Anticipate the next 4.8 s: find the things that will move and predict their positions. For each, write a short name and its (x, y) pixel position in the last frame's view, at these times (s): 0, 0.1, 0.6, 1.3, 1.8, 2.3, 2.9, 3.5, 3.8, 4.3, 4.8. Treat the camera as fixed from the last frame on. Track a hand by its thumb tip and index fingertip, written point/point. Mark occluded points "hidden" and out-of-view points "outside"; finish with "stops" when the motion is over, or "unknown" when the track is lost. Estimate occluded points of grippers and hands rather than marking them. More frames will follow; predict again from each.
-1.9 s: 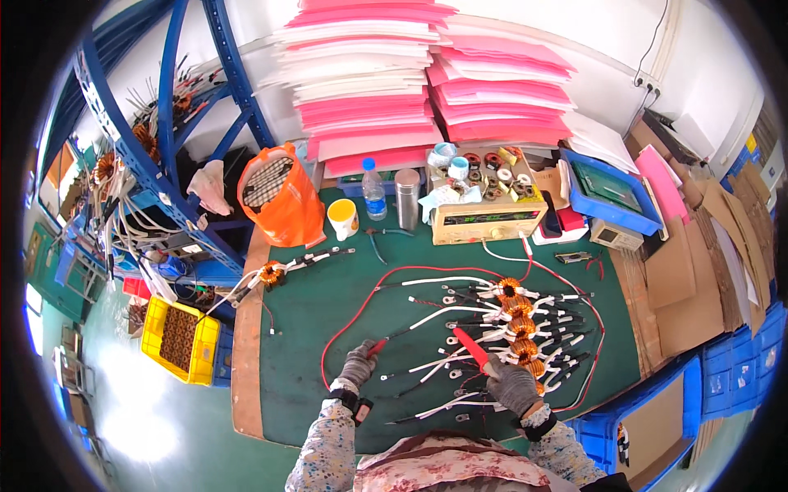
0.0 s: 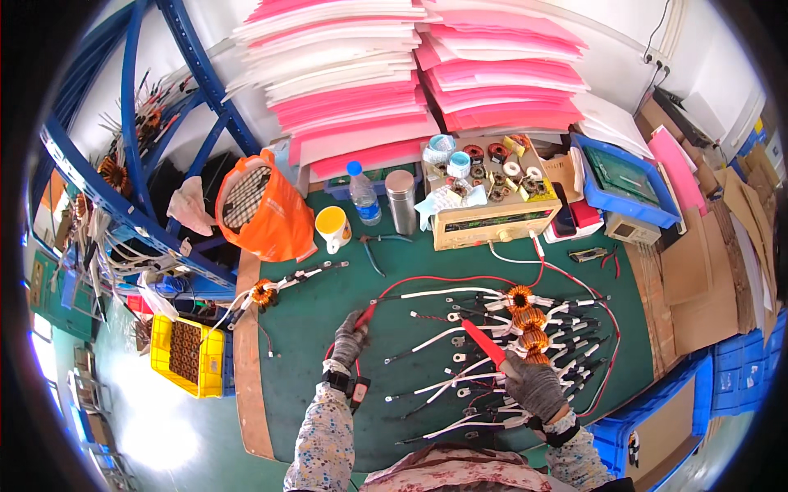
red test probe with grey handle: (488, 344) (487, 346) (487, 350) (604, 370) (643, 336) (633, 321) (633, 331) (632, 341) stops
red alligator clip with lead: (366, 316) (364, 316) (367, 311) (307, 361) (285, 362) stops
red-handled cutters: (611, 260) (611, 260) (611, 260) (611, 260) (611, 260) (611, 260) (602, 300) (584, 357) (569, 368) (544, 382) (575, 392)
left hand: (366, 324)/(363, 308) (365, 323)/(362, 308) (363, 318)/(360, 302) (297, 356)/(299, 344) (454, 411)/(452, 402) (469, 401)/(469, 400) (491, 404)/(486, 394) (490, 394)/(492, 383) (493, 390)/(497, 379) (514, 392)/(515, 385) (535, 404)/(537, 396)
right hand: (505, 377)/(510, 349) (506, 376)/(511, 351) (504, 376)/(508, 352) (620, 406)/(627, 385) (653, 360)/(658, 351) (621, 324)/(633, 306) (597, 265)/(607, 259) (569, 355)/(568, 340) (515, 383)/(507, 367) (532, 381)/(531, 376) (555, 396)/(557, 393)

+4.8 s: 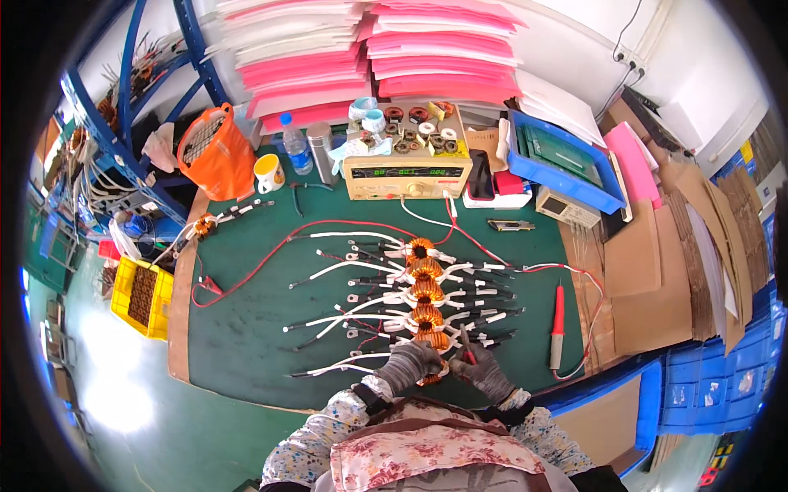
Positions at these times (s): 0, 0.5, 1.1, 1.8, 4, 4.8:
red-handled cutters: (469, 354) (506, 291) (538, 240) stops
blue-handled pliers: (304, 191) (304, 191) (304, 191) (304, 191) (456, 382) (458, 384)
left hand: (435, 367)/(438, 360) (423, 359)/(424, 350) (429, 356)/(435, 349) (432, 352)/(439, 349) (425, 367)/(429, 360) (422, 369)/(429, 362)
right hand: (452, 359)/(458, 358) (492, 295)/(501, 277) (501, 217)/(510, 202) (310, 218)/(326, 181) (462, 397)/(462, 370) (462, 400)/(457, 373)

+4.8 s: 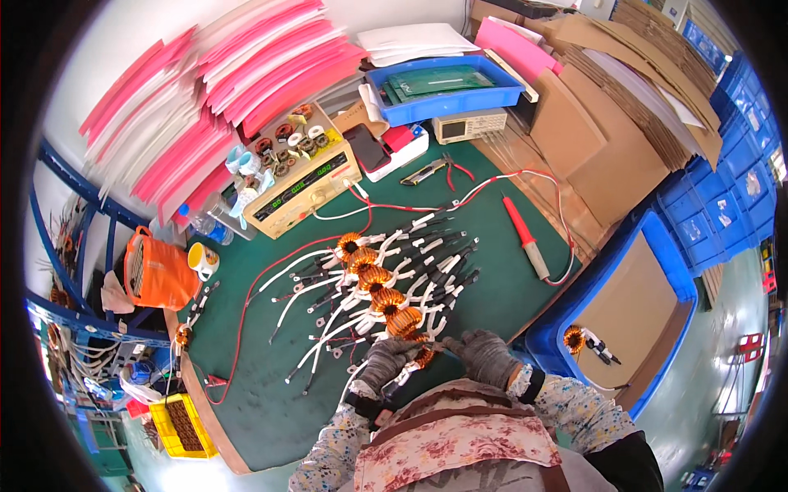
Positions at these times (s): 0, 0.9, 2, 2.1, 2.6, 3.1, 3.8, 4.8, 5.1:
blue-handled pliers: (447, 349) (442, 360) (439, 363) (439, 363) (437, 366) (437, 365) (433, 364) (429, 360) (427, 363)
left hand: (416, 350)/(419, 340) (416, 352)/(415, 343) (404, 356)/(405, 345) (405, 356)/(407, 345) (403, 358)/(406, 346) (403, 359)/(405, 347) stops
right hand: (467, 359)/(447, 336) (449, 372)/(442, 348) (444, 370)/(429, 362) (443, 374)/(428, 368) (442, 373)/(429, 368) (444, 372)/(430, 365) (434, 373)/(429, 370) stops

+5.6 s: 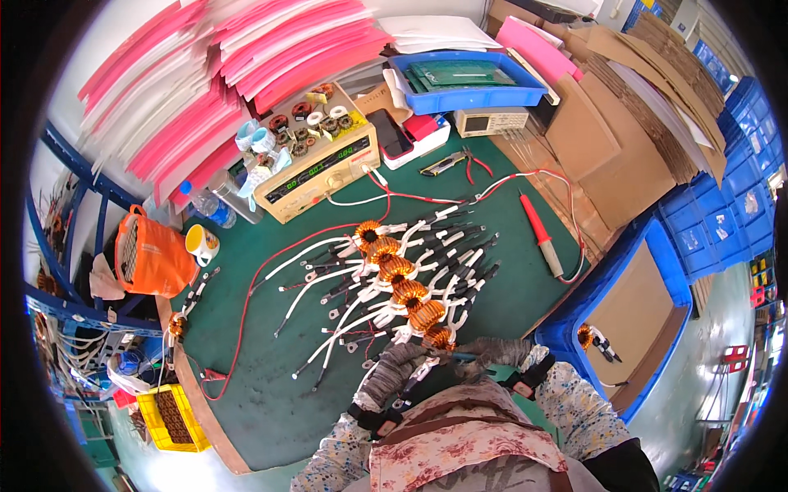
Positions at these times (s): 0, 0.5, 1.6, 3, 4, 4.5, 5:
blue-handled pliers: (462, 355) (471, 346) (489, 189) (463, 166) stops
copper toroidal coil with white leads: (438, 339) (437, 342) (437, 345) (462, 366) (523, 359) (623, 269) (689, 285)
left hand: (421, 358)/(423, 350) (431, 364)/(437, 353) (403, 351)/(402, 352) (444, 393)/(439, 378) (471, 402)/(473, 364) (621, 322)/(606, 288) (640, 346)/(636, 306)
right hand: (468, 376)/(449, 358) (485, 358)/(455, 348) (491, 197)/(486, 174) (501, 362)/(496, 340) (546, 370)/(544, 350) (603, 302)/(595, 269) (650, 312)/(656, 300)

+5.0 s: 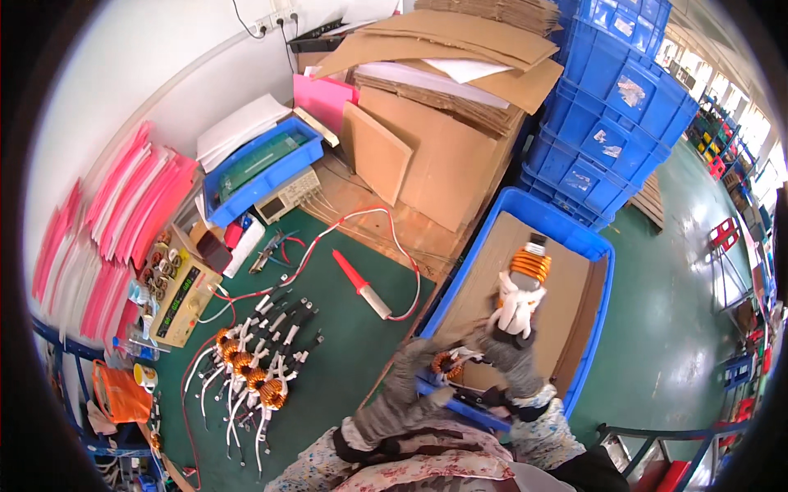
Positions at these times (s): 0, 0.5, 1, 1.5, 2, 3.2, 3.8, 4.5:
copper toroidal coil with white leads: (529, 268) (464, 329) (473, 322) (459, 323) stops
copper toroidal coil with white leads: (273, 392) (273, 392) (273, 392) (290, 413) (291, 403) (525, 257) (472, 292) hidden
copper toroidal coil with white leads: (256, 379) (256, 379) (256, 379) (256, 379) (256, 379) (256, 379) (256, 379) (279, 391)
left hand: (437, 391)/(421, 344) (350, 408)/(350, 399) (288, 418)/(266, 401) (274, 425)/(269, 412) (256, 413)/(249, 389) (465, 345)/(463, 314) (362, 399)/(359, 390) (288, 408)/(271, 396)
right hand: (474, 330)/(489, 306) (473, 342)/(478, 311) (484, 334)/(481, 301) (310, 406)/(285, 386) (312, 428)/(310, 392) (508, 305)/(526, 256) (483, 299)/(482, 276) (468, 278)/(472, 256)

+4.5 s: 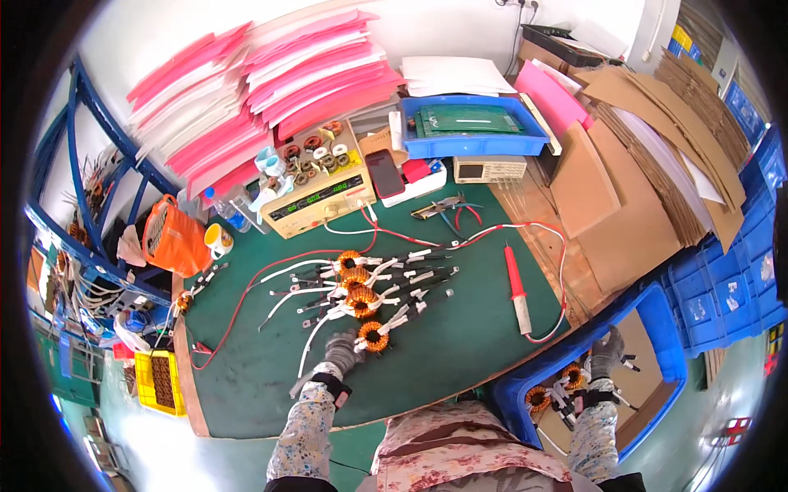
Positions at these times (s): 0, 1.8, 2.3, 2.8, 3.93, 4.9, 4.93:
copper toroidal coil with white leads: (373, 336) (595, 325) (655, 329) (606, 334) hidden (620, 330) (620, 330)
copper toroidal coil with white leads: (361, 300) (361, 300) (361, 300) (361, 300) (398, 348) (574, 338) (587, 336)
left hand: (364, 353)/(352, 333) (572, 370)/(573, 344) (563, 365)/(559, 355) (468, 369)/(465, 363) (382, 371)/(381, 356) (516, 378)/(518, 357) (536, 377)/(537, 355)
right hand: (593, 337)/(608, 322) (553, 371)/(549, 339) (651, 349)/(673, 330) (603, 351)/(616, 329) (492, 349)/(484, 334) (540, 360)/(548, 345) (551, 356)/(554, 341)

